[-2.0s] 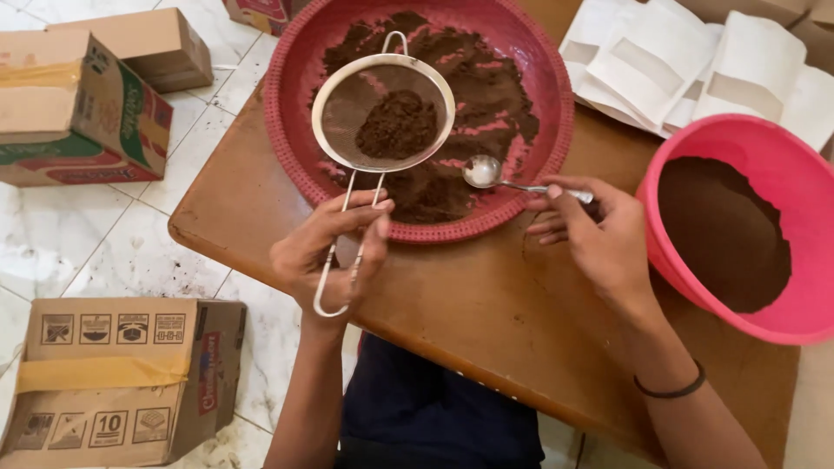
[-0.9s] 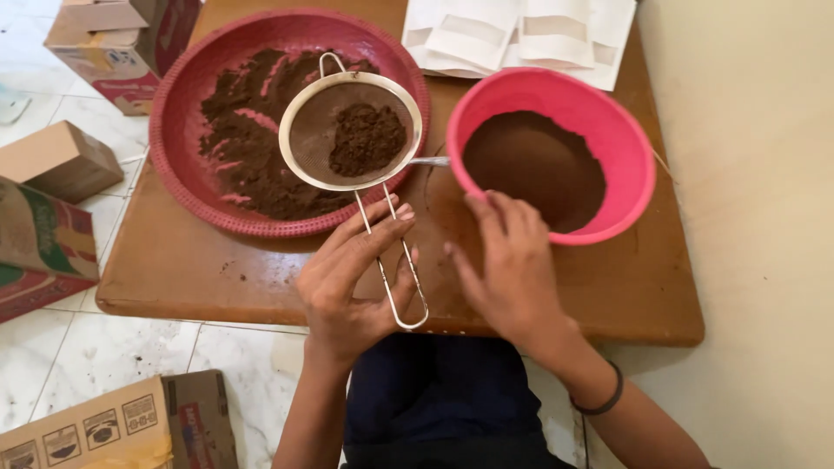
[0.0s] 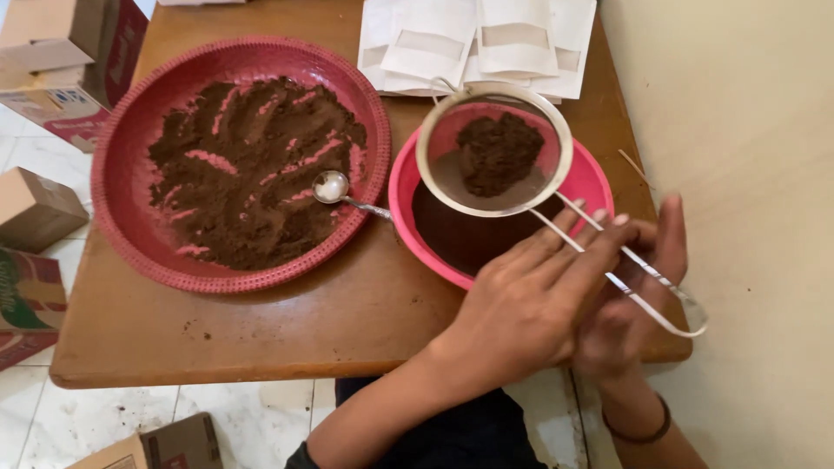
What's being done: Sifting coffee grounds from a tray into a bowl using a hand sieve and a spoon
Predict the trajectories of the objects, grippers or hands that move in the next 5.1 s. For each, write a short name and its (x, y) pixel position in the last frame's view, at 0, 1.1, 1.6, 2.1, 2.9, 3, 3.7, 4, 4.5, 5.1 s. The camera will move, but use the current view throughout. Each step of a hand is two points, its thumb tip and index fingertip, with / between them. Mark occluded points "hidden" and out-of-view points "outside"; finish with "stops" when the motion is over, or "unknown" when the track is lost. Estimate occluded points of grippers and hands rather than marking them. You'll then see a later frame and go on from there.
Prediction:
metal hand sieve: (495, 151) (508, 95) (494, 92) (479, 143) (486, 159) (479, 167) (493, 144) (493, 145) (491, 139) (502, 141)
left hand: (612, 310)/(620, 227) (460, 37)/(395, 112) (423, 77)/(375, 121) (414, 110)/(369, 152) (416, 83)/(399, 115) (413, 39)/(407, 68) outside outside/(431, 2) outside/(426, 6) outside/(430, 13)
right hand: (624, 316)/(670, 210) outside/(656, 21) outside/(620, 20) (693, 77)/(662, 75) (576, 171)/(609, 172) (565, 177)/(591, 178) (579, 162)/(598, 165) (581, 162)/(594, 167) (580, 159)/(572, 149) (585, 159)/(581, 150)

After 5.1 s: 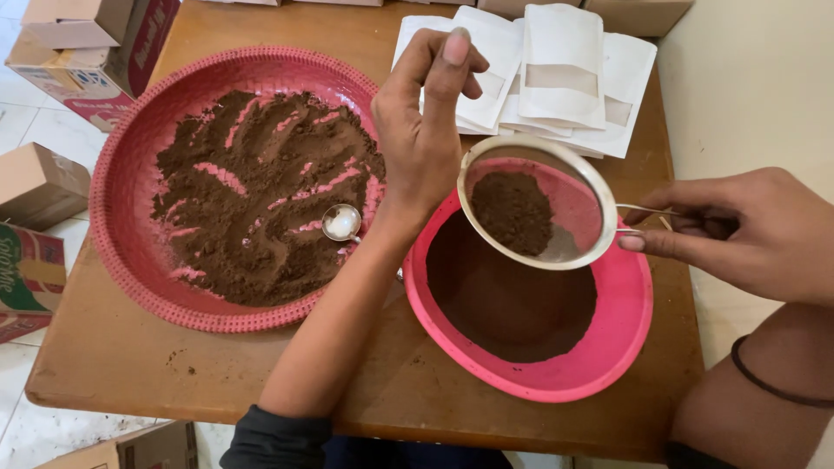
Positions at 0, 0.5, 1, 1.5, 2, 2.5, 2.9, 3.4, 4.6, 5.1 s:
metal hand sieve: (537, 203) (562, 213) (586, 223) (592, 238) (577, 211) (546, 210) (522, 215) (514, 202) (509, 235) (513, 205)
left hand: (453, 46)/(479, 76) (481, 56)/(501, 89) (537, 94)/(548, 118) (531, 86)/(549, 115) (482, 170)/(489, 158) (454, 167)/(456, 149) (422, 180)/(440, 168) (453, 168)/(464, 156) (432, 181)/(442, 165) (421, 201)/(421, 173)
right hand: (631, 244)/(627, 228) (656, 256)/(663, 241) (680, 269)/(702, 265) (687, 272)/(716, 271) (664, 252)/(694, 253) (636, 250)/(666, 244) (613, 253)/(625, 240) (603, 250)/(608, 235) (607, 263)/(600, 239) (606, 253)/(596, 224)

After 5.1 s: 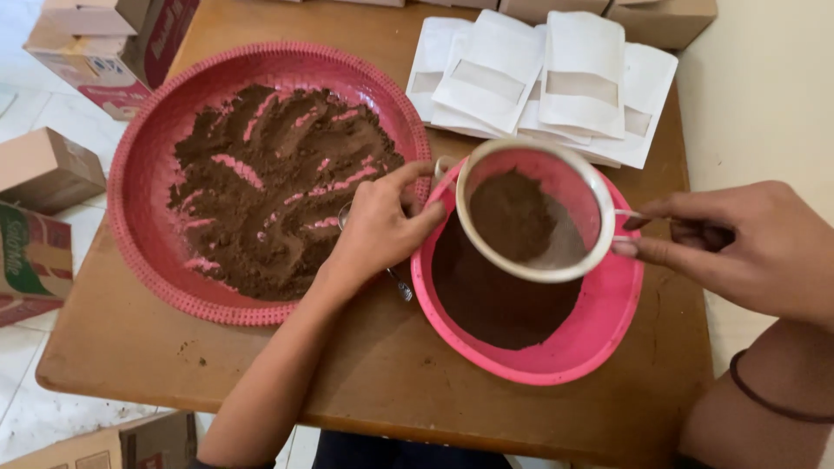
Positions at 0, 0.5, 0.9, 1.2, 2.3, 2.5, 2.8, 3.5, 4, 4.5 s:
metal hand sieve: (536, 210) (522, 229) (514, 219) (517, 203) (520, 208) (516, 206) (522, 190) (546, 188) (552, 182) (549, 213)
left hand: (443, 202)/(442, 174) (443, 197)/(438, 173) (442, 193)/(444, 180) (435, 190)/(440, 177) (431, 176)/(424, 132) (435, 176)/(423, 130) (440, 176)/(425, 132) (448, 186)/(438, 153) (442, 205)/(431, 155) (442, 197)/(430, 162)
right hand: (630, 261)/(619, 232) (618, 260)/(608, 224) (611, 262)/(596, 221) (611, 257)/(600, 218) (609, 247)/(602, 210) (606, 250)/(601, 213) (606, 240)/(606, 210) (629, 229)/(628, 200) (634, 232)/(627, 201) (641, 250)/(632, 211)

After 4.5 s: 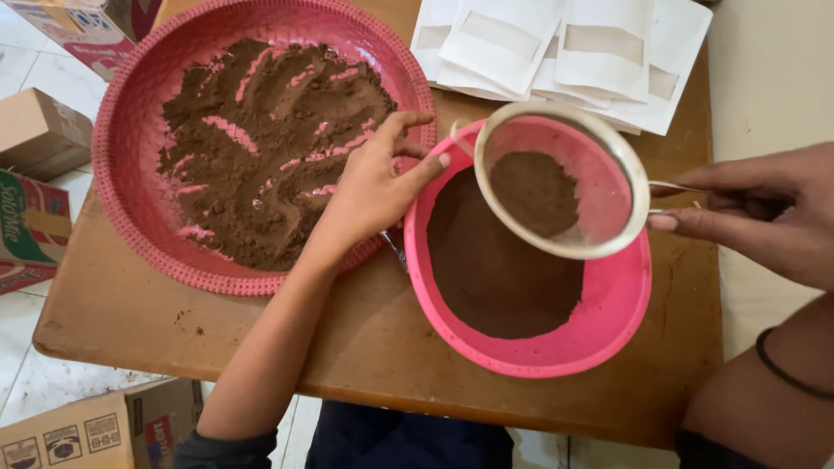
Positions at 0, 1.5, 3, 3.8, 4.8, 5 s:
metal hand sieve: (562, 180) (588, 176) (564, 197) (610, 196) (642, 180) (638, 171)
left hand: (446, 160)/(434, 122) (441, 171)/(461, 161) (467, 201)/(434, 87) (519, 211)/(485, 92) (571, 162)/(546, 45) (565, 144)/(539, 42)
right hand: (660, 220)/(653, 179) (687, 228)/(679, 187) (671, 243)/(658, 192) (719, 249)/(713, 204) (746, 236)/(732, 204) (739, 221)/(726, 191)

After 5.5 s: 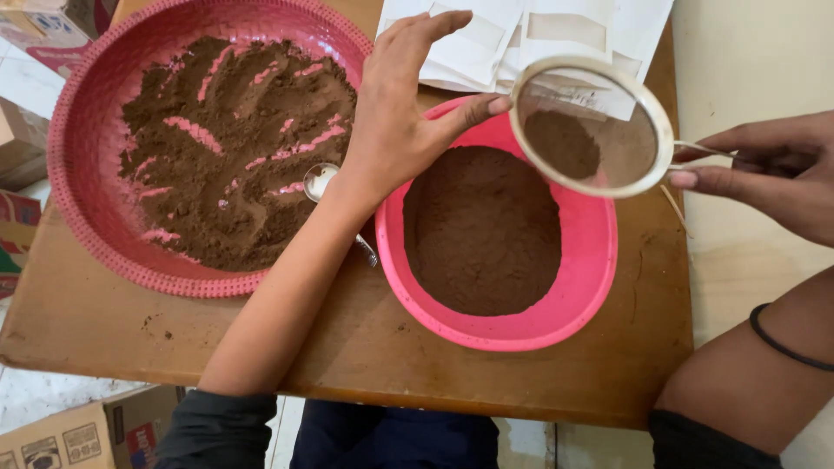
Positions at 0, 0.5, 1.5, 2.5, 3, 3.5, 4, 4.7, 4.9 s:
metal hand sieve: (592, 126) (573, 124) (526, 131) (494, 132) (495, 148) (496, 134) (494, 159) (502, 167) (515, 170)
left hand: (505, 102)/(464, 21) (489, 88)/(446, 15) (437, 85)/(387, 26) (403, 97)/(355, 15) (393, 110)/(348, 18) (398, 125)/(356, 18) (397, 138)/(360, 23) (409, 155)/(375, 31) (421, 160)/(391, 41)
right hand: (675, 178)/(667, 151) (660, 166)/(656, 137) (611, 170)/(612, 143) (580, 175)/(577, 148) (587, 188)/(579, 151) (584, 188)/(581, 150) (589, 198)/(580, 154) (600, 210)/(587, 159) (610, 211)/(595, 165)

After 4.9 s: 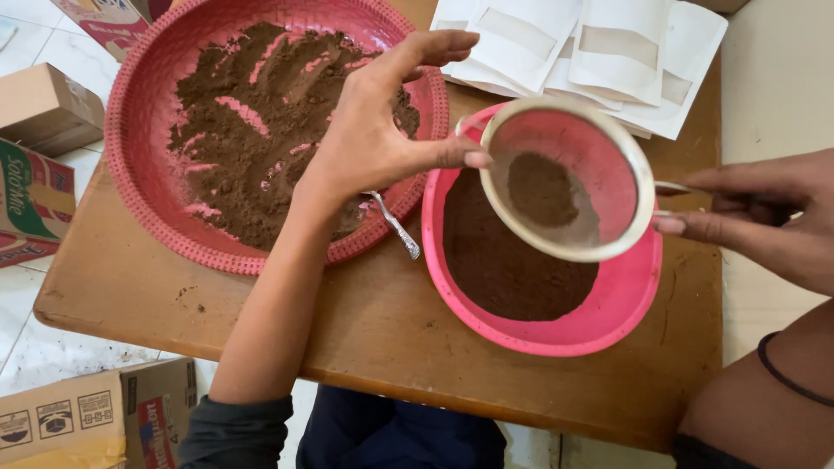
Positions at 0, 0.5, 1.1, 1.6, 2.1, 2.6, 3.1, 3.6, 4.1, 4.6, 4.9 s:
metal hand sieve: (567, 179) (614, 187) (626, 186) (593, 229) (601, 178) (608, 180) (625, 176) (607, 159) (595, 163) (568, 163) (559, 157)
bright pink plastic bowl: (541, 236) (541, 236) (541, 236) (541, 236) (533, 228) (527, 228) (523, 220) stops
left hand: (488, 158)/(472, 39) (522, 173)/(504, 69) (542, 178)/(526, 90) (480, 89)/(489, 78) (450, 148)/(472, 77) (450, 130)/(450, 44) (450, 122)/(447, 50) (492, 121)/(472, 51) (504, 146)/(483, 46) (498, 131)/(467, 33) (493, 123)/(462, 30)
right hand: (664, 226)/(650, 180) (718, 237)/(702, 199) (726, 251)/(707, 210) (706, 257)/(687, 210) (704, 239)/(695, 198) (709, 224)/(695, 187) (722, 229)/(716, 189) (700, 214)/(692, 174) (693, 213)/(683, 173) (664, 212)/(663, 171) (651, 207)/(641, 167)

